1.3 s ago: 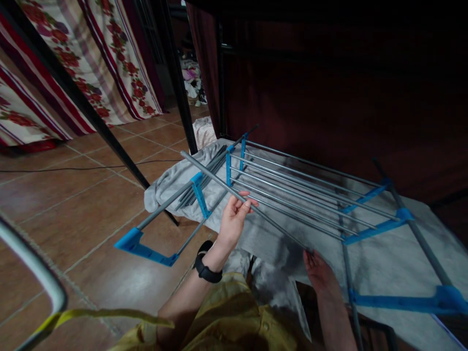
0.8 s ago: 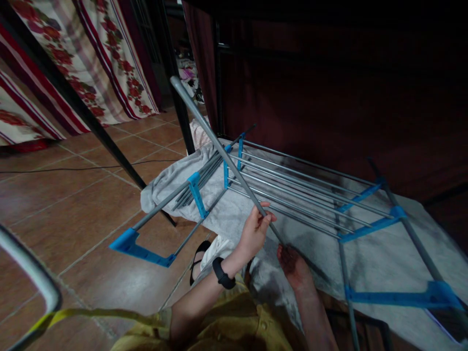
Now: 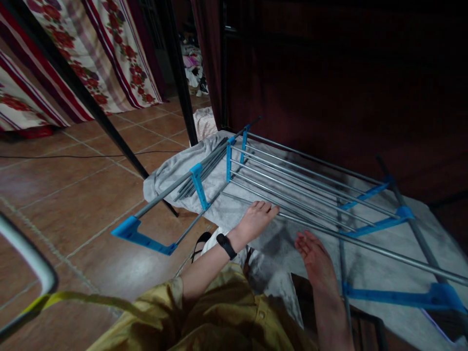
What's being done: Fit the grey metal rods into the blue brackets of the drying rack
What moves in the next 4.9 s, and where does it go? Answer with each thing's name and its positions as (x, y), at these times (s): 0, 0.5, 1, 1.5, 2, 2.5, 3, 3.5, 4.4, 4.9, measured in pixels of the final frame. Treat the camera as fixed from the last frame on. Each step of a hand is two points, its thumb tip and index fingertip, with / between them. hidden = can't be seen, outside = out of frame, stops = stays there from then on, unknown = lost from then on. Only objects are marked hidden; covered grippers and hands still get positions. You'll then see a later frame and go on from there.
grey metal rod: (301, 221) (277, 219) (275, 224) (268, 222) (271, 223) (268, 223) (269, 221) (269, 223) (274, 229) (277, 231)
left hand: (270, 216)/(278, 211) (266, 217)/(270, 214) (263, 220)/(264, 220) (247, 216)/(251, 217) (238, 213)/(241, 212) (236, 213)/(235, 209) (234, 207)/(231, 205) (229, 206)/(229, 204) (222, 202)/(222, 202) (227, 202)/(225, 204)
right hand: (306, 239)/(306, 234) (318, 241)/(317, 240) (323, 246)/(324, 246) (330, 245)/(330, 248) (335, 247)/(335, 253) (331, 248)/(333, 252) (330, 249)/(332, 253) (334, 251)/(334, 254) (340, 259)/(343, 260) (340, 260)/(344, 262)

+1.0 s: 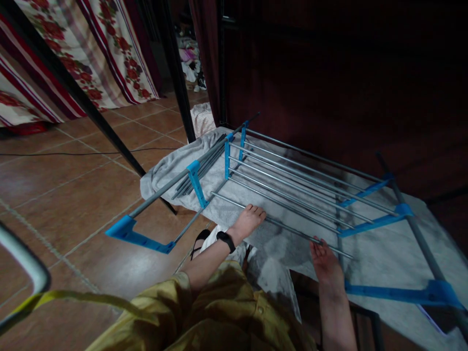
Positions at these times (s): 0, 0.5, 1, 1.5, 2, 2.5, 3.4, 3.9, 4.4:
left hand: (261, 218)/(263, 218) (245, 214)/(250, 215) (237, 211)/(239, 210) (235, 211)/(234, 207) (232, 205)/(229, 203) (227, 204)/(227, 202) (221, 200)/(220, 200) (225, 200)/(223, 202) (228, 202)/(224, 201)
right hand: (321, 243)/(322, 243) (328, 242)/(328, 245) (333, 244)/(333, 250) (329, 245)/(331, 249) (328, 246)/(330, 249) (332, 248)/(332, 251) (338, 256)/(340, 257) (338, 257)/(342, 259) (333, 256)/(338, 256)

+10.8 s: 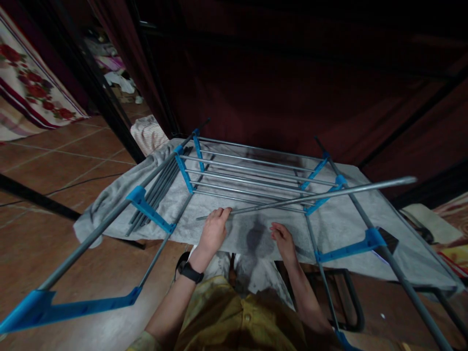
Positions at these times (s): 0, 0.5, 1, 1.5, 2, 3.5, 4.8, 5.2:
grey metal rod: (260, 207) (249, 217) (248, 222) (249, 224) (247, 223) (246, 224) (243, 234) (245, 234)
left hand: (219, 224)/(231, 212) (211, 224)/(221, 216) (215, 223)/(224, 219) (217, 225)/(225, 221) (218, 225)/(225, 220) (219, 226)/(225, 221) (201, 225)/(200, 226) (196, 224)/(197, 224)
right hand: (273, 228)/(272, 226) (282, 228)/(282, 225) (291, 231)/(290, 228) (293, 232)/(293, 232) (294, 231)/(295, 232) (294, 229)/(295, 231) (301, 241)/(301, 241) (302, 243)/(302, 242)

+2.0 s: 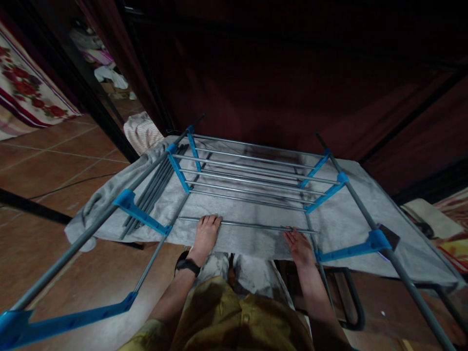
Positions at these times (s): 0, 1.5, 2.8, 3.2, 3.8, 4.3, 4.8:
grey metal rod: (245, 224) (245, 226) (240, 236) (243, 236) (247, 230) (246, 224) (244, 226)
left hand: (215, 226)/(222, 221) (216, 227)/(223, 222) (198, 226)/(197, 227) (192, 225)/(193, 225) (192, 223)/(192, 225) (192, 223)/(191, 223) (196, 225)/(195, 223)
right hand: (294, 231)/(295, 232) (294, 229)/(295, 231) (301, 241)/(301, 240) (302, 242)/(302, 241) (304, 234)/(306, 237) (304, 228)/(304, 230) (298, 231)/(299, 232)

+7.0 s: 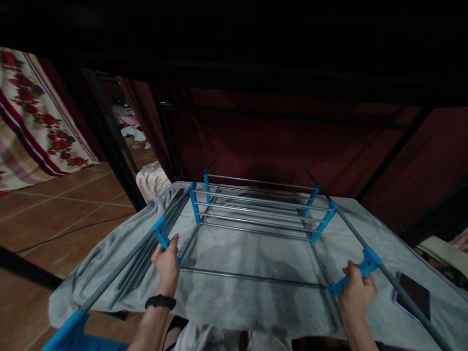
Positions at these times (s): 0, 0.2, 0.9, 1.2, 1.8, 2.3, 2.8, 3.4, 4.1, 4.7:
grey metal rod: (252, 277) (252, 277) (252, 277) (258, 273) (259, 276) (250, 289) (247, 290) (251, 290) (254, 300) (246, 306)
left hand: (178, 236)/(174, 250) (184, 229)/(179, 241) (187, 229)/(185, 238) (187, 230)/(184, 233) (207, 280)/(200, 279) (209, 270)/(208, 272) (202, 281)/(202, 279) (190, 280)/(191, 278) (202, 273)/(199, 272) (203, 272)/(200, 270)
right hand: (352, 265)/(350, 268) (345, 256)/(343, 260) (341, 265)/(349, 262) (302, 291)/(299, 277) (294, 286)/(289, 284) (304, 297)/(305, 288) (316, 292)/(318, 293) (321, 287)/(325, 294) (330, 305)/(337, 304) (334, 322)/(340, 318)

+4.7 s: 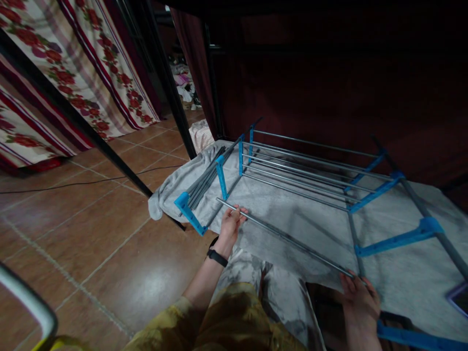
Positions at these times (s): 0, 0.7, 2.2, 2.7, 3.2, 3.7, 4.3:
grey metal rod: (279, 234) (273, 238) (274, 247) (274, 245) (282, 241) (278, 232) (276, 228)
left hand: (240, 209)/(238, 207) (242, 208)/(238, 206) (237, 207)/(235, 202) (234, 209)/(232, 207) (234, 215)/(233, 212) (246, 219)/(244, 216) (257, 223)/(255, 220)
right hand: (355, 281)/(364, 281) (348, 299)/(350, 298) unknown

